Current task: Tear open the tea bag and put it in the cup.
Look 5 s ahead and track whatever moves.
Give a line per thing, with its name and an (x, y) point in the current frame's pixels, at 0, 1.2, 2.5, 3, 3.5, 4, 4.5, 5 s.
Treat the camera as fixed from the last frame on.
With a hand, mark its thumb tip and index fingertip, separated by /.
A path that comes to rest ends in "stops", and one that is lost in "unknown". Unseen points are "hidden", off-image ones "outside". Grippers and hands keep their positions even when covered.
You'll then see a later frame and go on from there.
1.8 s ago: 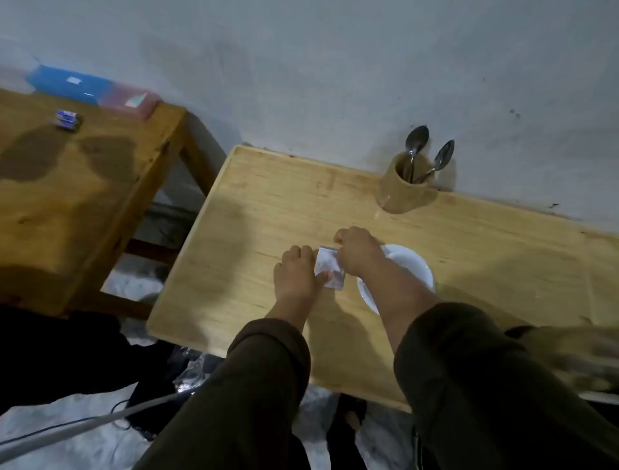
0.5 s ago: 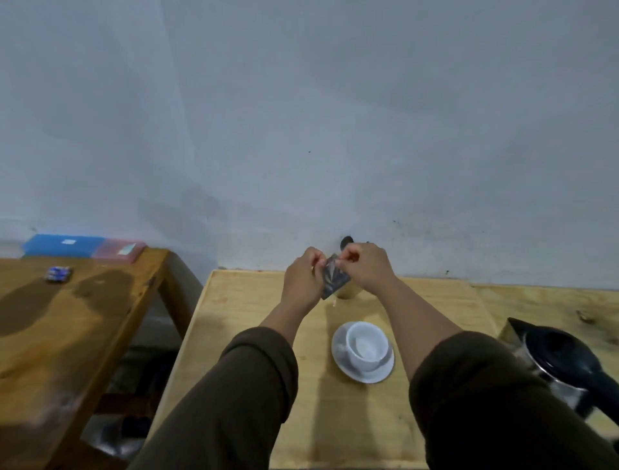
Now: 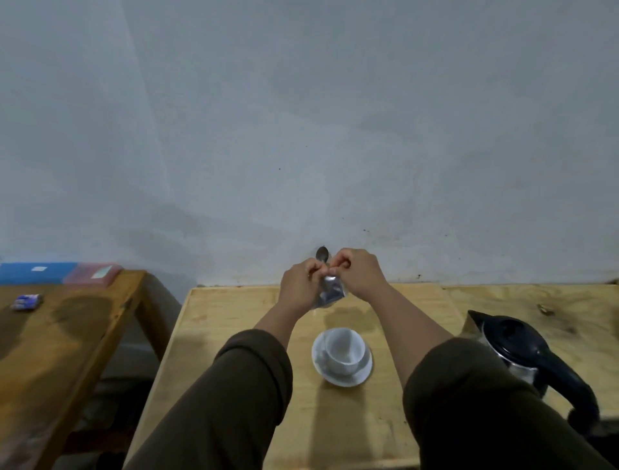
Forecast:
silver foil tea sachet: (330, 289) (343, 321) (347, 343) (349, 331) (350, 329) (350, 325) (348, 328) (326, 311)
left hand: (319, 269)/(324, 275) (336, 298)/(343, 304) (334, 330)/(328, 336) (336, 305)/(336, 329) (338, 310)/(340, 329) (343, 308)/(347, 323) (342, 311)/(336, 323) (315, 326)/(309, 324)
right hand: (329, 270)/(331, 269) (355, 309)/(352, 315) (355, 348)/(353, 345) (356, 341)/(357, 339) (359, 337)/(362, 342) (357, 337)/(366, 343) (354, 340)/(353, 347) (337, 323)/(340, 313)

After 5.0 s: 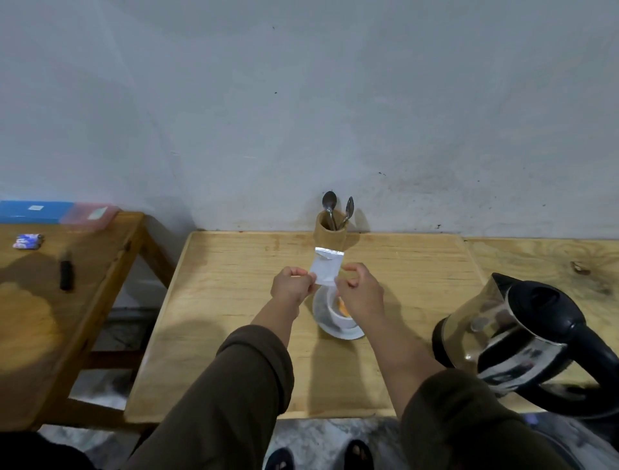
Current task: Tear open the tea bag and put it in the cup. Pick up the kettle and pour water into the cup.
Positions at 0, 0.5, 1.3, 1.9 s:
silver foil tea sachet: (326, 266) (281, 303) (284, 315) (300, 330)
left hand: (314, 279)/(308, 278) (272, 314)/(272, 312) (275, 325)/(275, 323) (383, 399)/(364, 388)
right hand: (338, 279)/(342, 268) (292, 316)/(286, 315) (297, 334)/(301, 326) (454, 359)/(448, 352)

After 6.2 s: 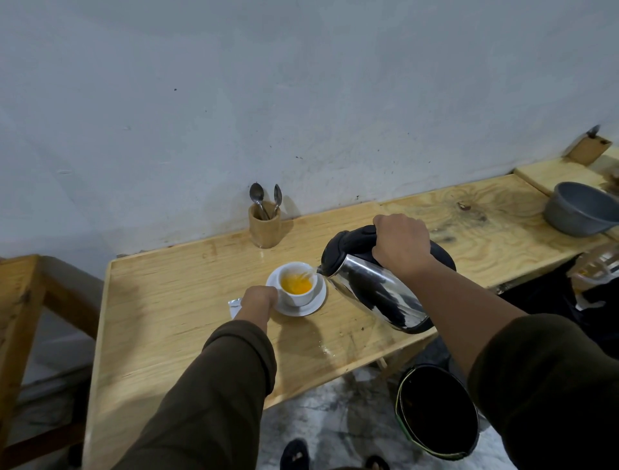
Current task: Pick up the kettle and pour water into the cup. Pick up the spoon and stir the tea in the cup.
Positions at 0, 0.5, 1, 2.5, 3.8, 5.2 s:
steel kettle with black handle: (381, 281) (382, 281) (397, 276) (445, 271) (443, 255) (443, 255)
metal teaspoon: (277, 205) (277, 205) (277, 205) (277, 205) (277, 205) (291, 234)
right hand: (384, 235)/(380, 226) (388, 237)/(383, 229) (435, 245)/(433, 238) (475, 271)/(489, 251) (289, 206)/(288, 211) (296, 230)/(292, 225)

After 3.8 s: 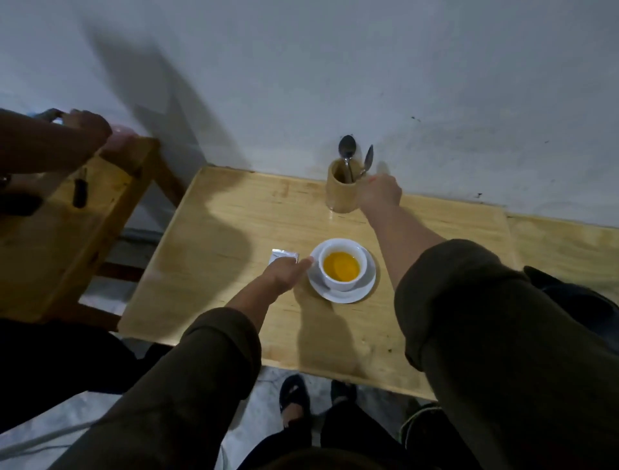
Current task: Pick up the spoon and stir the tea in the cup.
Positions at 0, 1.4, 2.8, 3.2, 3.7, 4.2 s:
metal teaspoon: (365, 168) (357, 211) (360, 250) (346, 258) (349, 253) (349, 253)
right hand: (367, 178)/(366, 184) (360, 211)/(361, 202) (376, 242)/(370, 233) (358, 251)/(350, 248) (356, 246)/(347, 245) (357, 240)/(347, 242)

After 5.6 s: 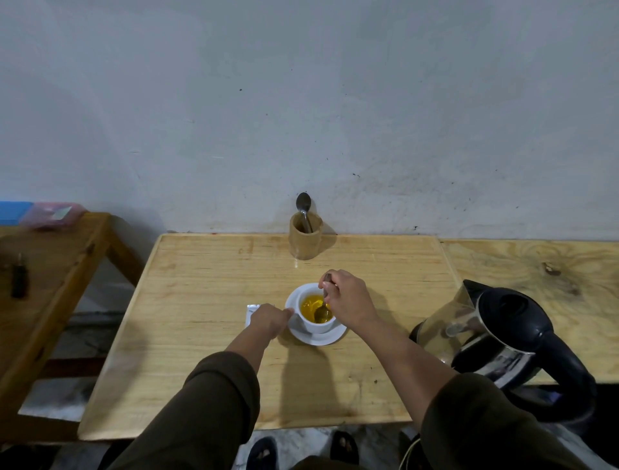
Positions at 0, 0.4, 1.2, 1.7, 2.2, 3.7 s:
metal teaspoon: (325, 302) (316, 300) (322, 305) (315, 306) (338, 327) (366, 328)
left hand: (291, 307)/(281, 320) (291, 308)/(282, 321) (292, 308)/(281, 322) (291, 307)/(282, 320) (287, 307)/(286, 321) (309, 336)/(286, 315)
right hand: (328, 282)/(321, 289) (324, 286)/(316, 292) (329, 285)/(320, 292) (321, 299)/(315, 299) (344, 327)/(344, 334) (373, 352)/(372, 351)

